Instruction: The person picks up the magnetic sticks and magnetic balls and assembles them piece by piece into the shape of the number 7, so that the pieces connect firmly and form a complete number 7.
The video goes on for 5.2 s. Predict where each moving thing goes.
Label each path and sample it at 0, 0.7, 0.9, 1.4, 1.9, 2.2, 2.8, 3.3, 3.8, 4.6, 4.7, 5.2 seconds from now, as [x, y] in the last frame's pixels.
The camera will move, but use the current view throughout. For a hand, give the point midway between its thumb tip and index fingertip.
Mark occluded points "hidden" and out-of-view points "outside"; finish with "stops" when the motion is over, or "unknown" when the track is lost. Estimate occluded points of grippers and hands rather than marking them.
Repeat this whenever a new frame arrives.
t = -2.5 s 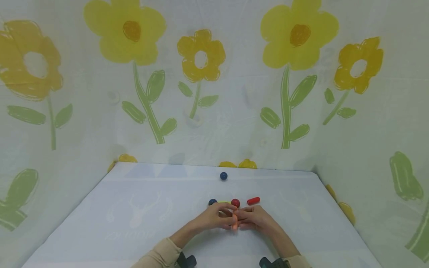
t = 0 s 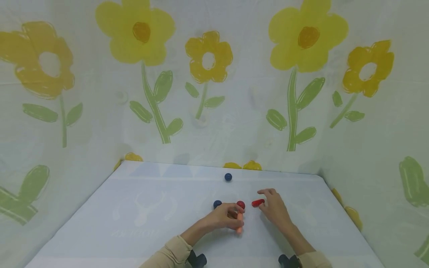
red magnetic stick: [258, 203] [258, 202] [257, 202] [257, 203] [259, 205] [259, 205] [260, 209] [258, 211] [254, 216] [249, 228] [248, 229] [246, 234]
right hand: [259, 200] [256, 203] [255, 205] [255, 206] [256, 208] [256, 209] [257, 213] [255, 214] [251, 218] [244, 226] [244, 226] [243, 230]

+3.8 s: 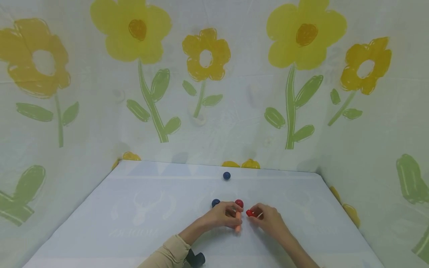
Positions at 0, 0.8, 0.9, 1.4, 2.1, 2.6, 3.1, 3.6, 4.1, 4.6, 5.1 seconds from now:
red magnetic stick: [252, 214] [247, 226] [246, 227] [244, 232] [243, 240] [239, 241] [238, 240] stops
right hand: [249, 217] [243, 224] [243, 225] [242, 229] [240, 238] [236, 240] [236, 239] [235, 238] [235, 232] [234, 228] [235, 228]

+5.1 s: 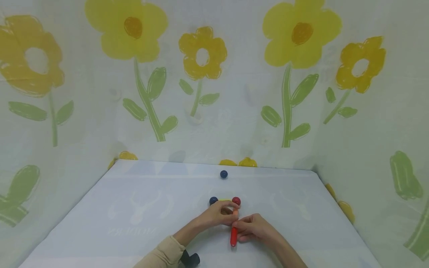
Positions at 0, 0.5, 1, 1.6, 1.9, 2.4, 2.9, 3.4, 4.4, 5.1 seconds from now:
dark blue magnetic ball: [224, 174] [224, 174] [224, 174] [224, 174] [224, 174] [224, 174] [222, 174] [220, 175] [219, 181] [222, 208]
left hand: [237, 214] [231, 209] [217, 186] [217, 177] [218, 176] [223, 175] [224, 176] [222, 178] [220, 183] [222, 211]

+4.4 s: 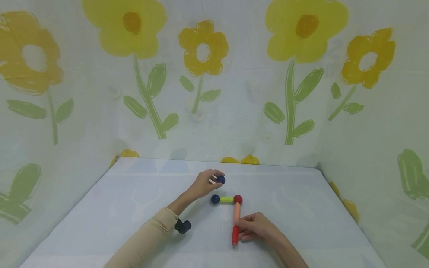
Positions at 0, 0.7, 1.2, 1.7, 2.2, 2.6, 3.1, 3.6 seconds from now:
dark blue magnetic ball: [221, 179] [223, 208] [225, 228] [229, 244] [231, 250] stops
left hand: [222, 181] [223, 210] [226, 230] [229, 246] [231, 252] stops

